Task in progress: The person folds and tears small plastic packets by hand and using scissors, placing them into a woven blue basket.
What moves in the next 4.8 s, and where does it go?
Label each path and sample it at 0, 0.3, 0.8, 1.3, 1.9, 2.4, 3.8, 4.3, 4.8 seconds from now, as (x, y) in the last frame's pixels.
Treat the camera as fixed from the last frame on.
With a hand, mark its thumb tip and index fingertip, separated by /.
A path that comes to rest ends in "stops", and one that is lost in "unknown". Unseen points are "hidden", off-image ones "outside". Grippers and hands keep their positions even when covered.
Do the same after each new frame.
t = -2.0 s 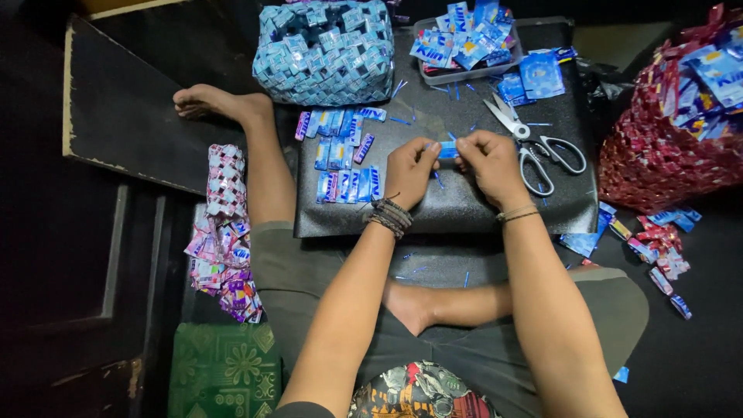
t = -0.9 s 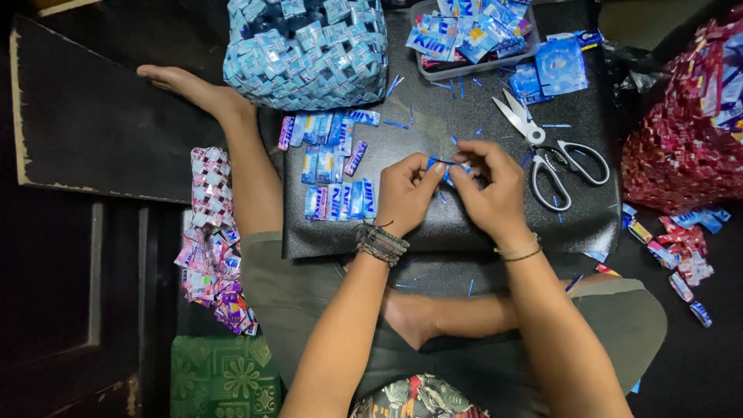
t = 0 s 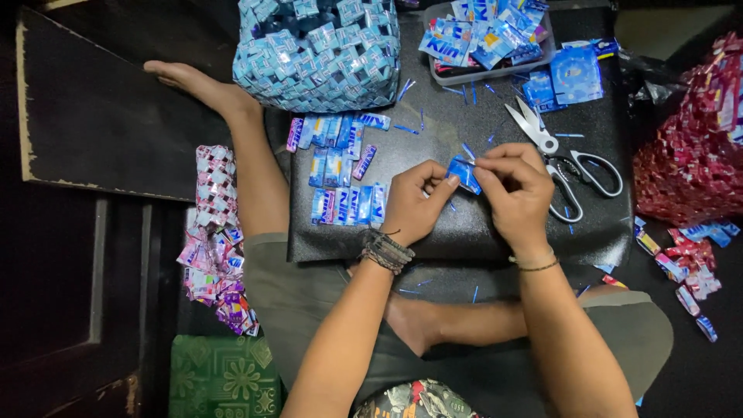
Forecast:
small blue plastic packet: (464, 175) (460, 175) (472, 174) (461, 177) (468, 184) (480, 185) (480, 181) (482, 190) (483, 189)
left hand: (456, 178)/(454, 187) (455, 178)/(453, 186) (460, 183)/(459, 191) (462, 181)/(467, 160) (457, 181)/(463, 166) (457, 180)/(463, 171) (457, 179)/(463, 180) (464, 187)/(473, 191) (460, 185)/(469, 187)
right hand: (477, 167)/(478, 163) (472, 169)/(472, 171) (470, 176)/(472, 169) (475, 175)/(472, 177) (473, 174)/(464, 178) (513, 149)/(467, 174) (495, 186)/(498, 173) (497, 197)/(496, 191) (510, 190)/(504, 171)

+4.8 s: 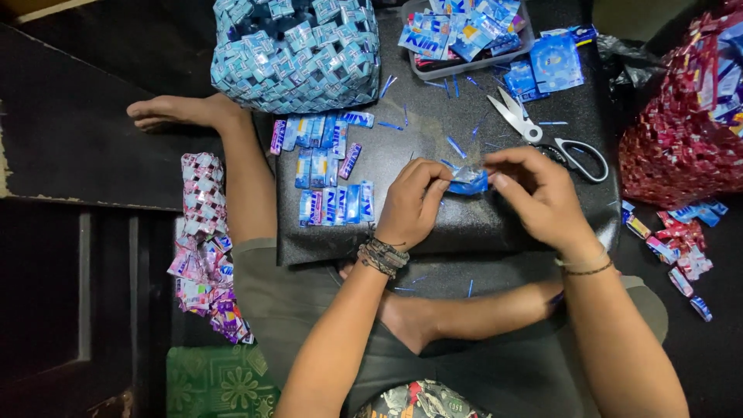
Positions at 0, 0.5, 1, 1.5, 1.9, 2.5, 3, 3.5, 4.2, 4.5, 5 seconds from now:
small blue plastic packet: (467, 181) (462, 182) (465, 183) (476, 192) (482, 211) (481, 222) (479, 220) (469, 213) (465, 224) stops
left hand: (443, 177)/(452, 180) (444, 180)/(453, 182) (444, 181)/(456, 184) (474, 200)/(472, 190) (468, 212)/(465, 207) (460, 230)/(470, 220) (453, 225)/(459, 220) (449, 221)/(457, 208) (443, 220)/(455, 219) (449, 222)/(460, 208) (448, 218)/(445, 219)
right hand: (494, 181)/(487, 161) (480, 189)/(480, 178) (493, 190)/(480, 191) (498, 181)/(494, 187) (511, 209)/(500, 208) (496, 216)/(495, 216) (499, 230)/(490, 205) (491, 212)/(491, 212) (484, 212)/(486, 226) (486, 207)/(482, 218) (481, 210)/(478, 218)

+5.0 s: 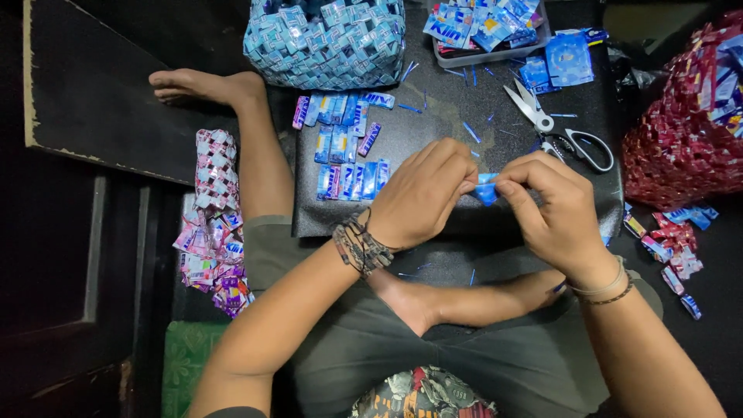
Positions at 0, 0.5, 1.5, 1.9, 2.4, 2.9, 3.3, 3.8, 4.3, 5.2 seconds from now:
small blue plastic packet: (486, 189) (481, 185) (472, 199) (475, 199) (476, 189) (485, 188) (482, 181) (473, 153) (469, 158) (469, 159)
left hand: (475, 177)/(469, 181) (470, 184)/(476, 160) (460, 187)/(468, 188) (464, 191)/(464, 198) (459, 195)/(477, 152) (472, 176)/(478, 161) (475, 168)/(475, 147) (470, 152)/(471, 147) (469, 153)/(471, 149) (464, 152)/(466, 153)
right hand: (501, 178)/(497, 188) (505, 179)/(496, 189) (488, 204)/(485, 196) (488, 203)/(489, 207) (502, 203)/(499, 200) (508, 181)/(506, 163) (493, 179)/(492, 173) (508, 137)/(487, 143) (483, 155)/(481, 154) (482, 155)/(481, 164)

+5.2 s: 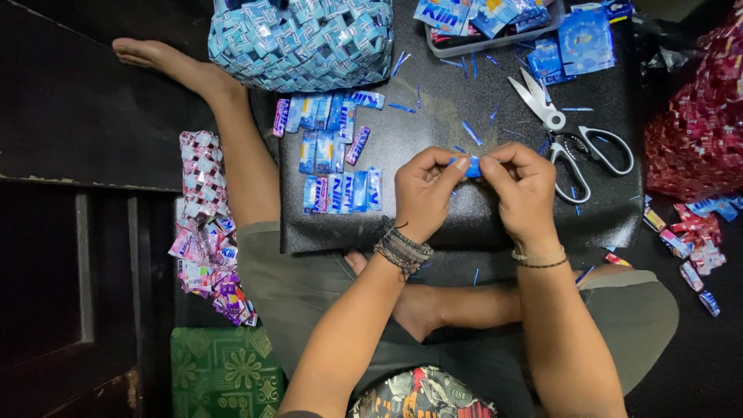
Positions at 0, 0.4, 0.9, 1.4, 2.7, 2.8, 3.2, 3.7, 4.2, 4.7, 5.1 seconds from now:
small blue plastic packet: (469, 166) (472, 166) (475, 163) (485, 161) (470, 171) (469, 171) (468, 170) (462, 162) (464, 159) stops
left hand: (463, 160)/(466, 160) (464, 162)/(470, 160) (460, 159)/(463, 156) (484, 185)/(487, 162) (460, 162)/(463, 157) (458, 163)/(462, 156) (458, 166)/(466, 156) (459, 167)/(466, 150) (460, 164)/(467, 147) (459, 160)/(463, 145) (457, 159)/(463, 142)
right hand: (485, 160)/(484, 169) (489, 159)/(490, 173) (518, 149)/(506, 163) (489, 165)/(486, 167) (499, 163)/(490, 154) (486, 169)/(486, 159) (469, 174)/(478, 167) (470, 167)/(478, 166) (475, 162)/(481, 167) (479, 160)/(474, 163) (475, 159)/(476, 157)

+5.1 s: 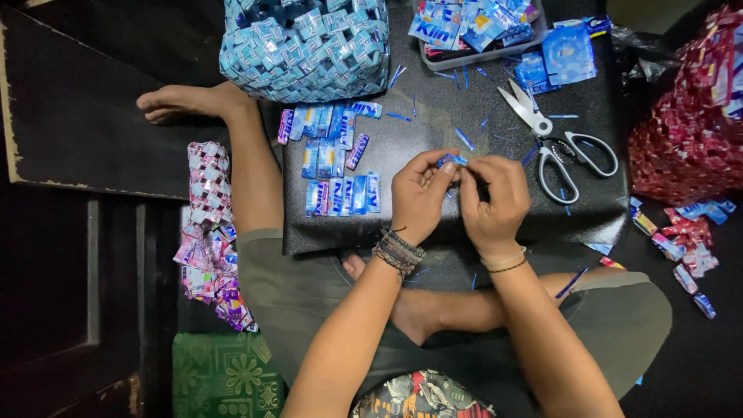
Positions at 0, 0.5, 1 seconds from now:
small blue plastic packet: (453, 161) (454, 161) (465, 178)
right hand: (467, 164)/(468, 161) (468, 168)/(471, 168) (468, 185)/(474, 176)

